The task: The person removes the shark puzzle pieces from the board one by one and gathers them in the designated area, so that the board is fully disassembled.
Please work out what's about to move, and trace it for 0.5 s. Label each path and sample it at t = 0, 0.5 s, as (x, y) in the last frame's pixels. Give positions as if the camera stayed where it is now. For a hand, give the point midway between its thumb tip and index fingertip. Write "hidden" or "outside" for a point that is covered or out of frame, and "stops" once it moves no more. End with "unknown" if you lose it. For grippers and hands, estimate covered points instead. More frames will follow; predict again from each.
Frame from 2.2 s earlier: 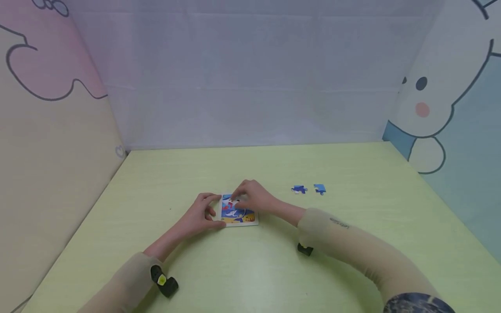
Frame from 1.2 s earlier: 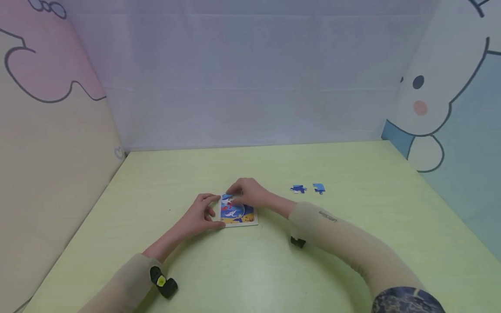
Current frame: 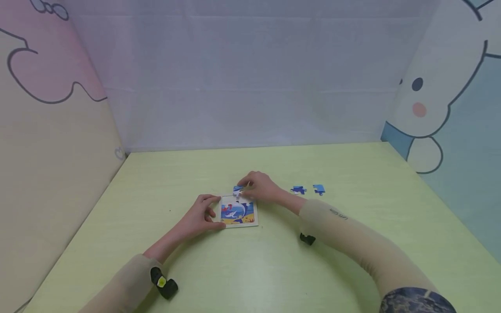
blue and white shark-nose puzzle piece: (239, 190) (257, 183)
right hand: (237, 190) (257, 182)

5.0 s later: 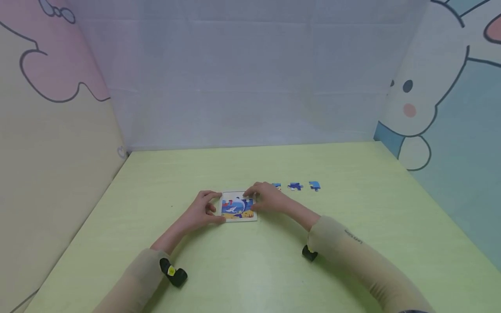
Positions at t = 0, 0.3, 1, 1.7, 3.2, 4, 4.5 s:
blue shark-tail puzzle piece: (249, 203) (248, 203) (249, 203) (249, 203) (249, 203) (277, 207) (302, 207)
right hand: (246, 203) (246, 204) (245, 203) (245, 205) (246, 204) (276, 209) (301, 207)

